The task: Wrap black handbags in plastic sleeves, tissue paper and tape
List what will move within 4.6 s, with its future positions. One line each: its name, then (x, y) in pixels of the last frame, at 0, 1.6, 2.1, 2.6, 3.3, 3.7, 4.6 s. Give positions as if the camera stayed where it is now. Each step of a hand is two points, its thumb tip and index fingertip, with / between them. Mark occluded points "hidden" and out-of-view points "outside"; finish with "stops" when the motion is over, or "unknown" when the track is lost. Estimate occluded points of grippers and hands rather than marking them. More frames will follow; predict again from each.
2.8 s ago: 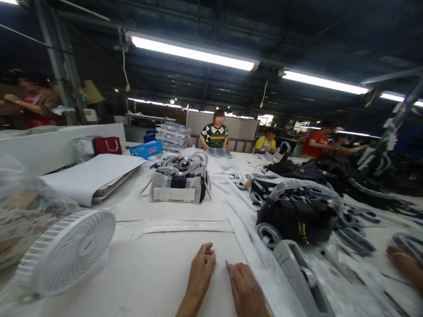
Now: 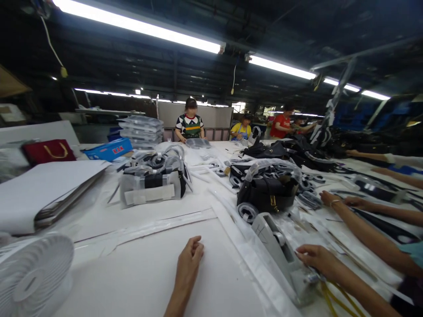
yellow-handled scissors: hidden (225, 266) (125, 216) (60, 184) stops
black handbag with wrapped handle: (266, 191) (266, 191) (266, 191) (266, 191) (266, 191) (264, 194) (269, 175)
left hand: (202, 244)/(201, 240) (209, 275)/(213, 266) unknown

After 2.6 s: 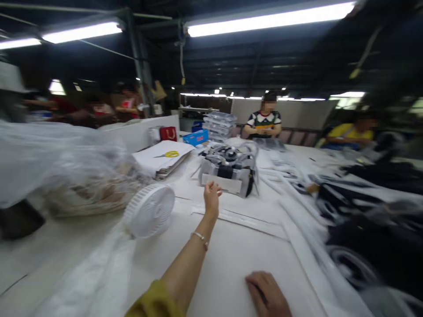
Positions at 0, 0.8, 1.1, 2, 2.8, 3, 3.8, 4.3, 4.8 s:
black handbag with wrapped handle: (380, 251) (380, 251) (401, 255) outside outside outside outside outside outside
left hand: (214, 184)/(213, 183) (256, 247)/(249, 241) (258, 246)/(252, 243) (260, 250)/(254, 248) outside outside outside/(178, 275) outside outside
right hand: (249, 282)/(244, 282) (422, 294)/(405, 288) outside outside unknown

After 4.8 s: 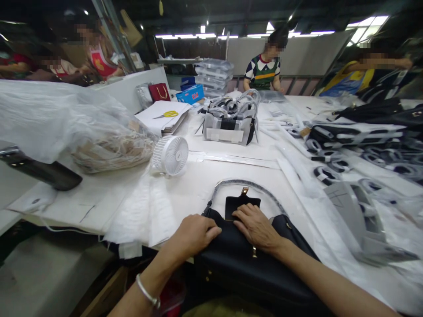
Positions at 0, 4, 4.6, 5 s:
black handbag with wrapped handle: (251, 255) hidden (251, 188) (251, 188)
small clear plastic sleeve: hidden hidden (387, 268) (255, 291)
right hand: (235, 222)/(234, 220) (382, 234)/(382, 237) (405, 274)/(393, 271) (278, 278)/(277, 275)

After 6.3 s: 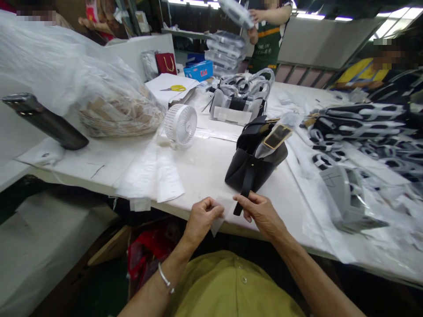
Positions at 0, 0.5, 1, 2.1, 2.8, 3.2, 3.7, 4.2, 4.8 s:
black handbag with wrapped handle: (254, 158) (256, 157) (256, 158) (261, 151) (260, 151) (259, 151) (258, 151) (259, 152) (260, 157)
small clear plastic sleeve: (219, 220) (221, 226) (224, 226) (242, 184) (241, 189) (242, 189) (245, 186) (245, 184) (244, 191)
left hand: (223, 207)/(218, 214) (228, 214)/(222, 220) (230, 216)/(225, 220) (244, 166)/(242, 174) (245, 173)/(238, 179) (244, 176)/(241, 182) (243, 181)/(247, 174) (241, 191)/(244, 182) (241, 219)/(239, 225)
right hand: (238, 196)/(238, 202) (248, 190)/(247, 193) (242, 193)/(243, 200) (256, 177)/(248, 180) (249, 168)/(248, 175) (246, 166)/(248, 177) (249, 164)/(249, 177) stops

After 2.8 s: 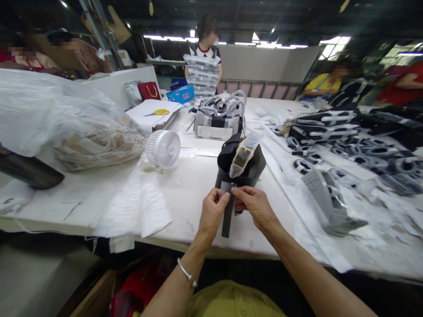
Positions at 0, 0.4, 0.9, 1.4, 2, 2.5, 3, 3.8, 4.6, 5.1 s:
black handbag with wrapped handle: (241, 167) (240, 167) (239, 167) (240, 168) (241, 174) (244, 173) (250, 168) (249, 174) (244, 174) (235, 174)
small clear plastic sleeve: (227, 210) (228, 210) (230, 206) (230, 204) (229, 211) (231, 206) (235, 193) (234, 199) (233, 194) (229, 196)
piece of clear tape: hidden hidden hidden hidden hidden hidden hidden (357, 210) (318, 217) (231, 189)
left hand: (228, 192)/(224, 199) (228, 195)/(227, 202) (228, 200)/(232, 192) (227, 212)/(229, 202) (230, 244)/(229, 251) (236, 188)/(236, 199) (240, 191)/(236, 198) (241, 192)/(236, 197) (237, 192)/(237, 201) (233, 194)/(234, 203)
right hand: (231, 187)/(233, 193) (229, 185)/(233, 195) (230, 183)/(234, 196) (230, 182)/(236, 194) (232, 182)/(234, 193) (233, 183)/(238, 194) (250, 181)/(247, 192) (361, 205)/(362, 210) (321, 218)/(323, 223) (231, 189)/(242, 195)

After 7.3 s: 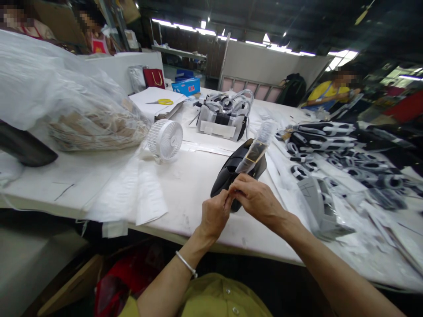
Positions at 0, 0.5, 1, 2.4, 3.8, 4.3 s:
black handbag with wrapped handle: (239, 169) (239, 169) (239, 171) (233, 166) (236, 179) hidden
small clear plastic sleeve: (229, 194) (226, 197) (227, 199) (201, 151) hidden hidden
left hand: (230, 195)/(231, 202) (230, 190)/(231, 200) (231, 206)/(232, 214) (212, 187)/(208, 176) (232, 195)/(223, 189) unknown
right hand: (233, 192)/(230, 196) (249, 199)/(235, 196) (231, 183)/(233, 191) (240, 192)/(238, 195) (235, 218)/(240, 220) unknown

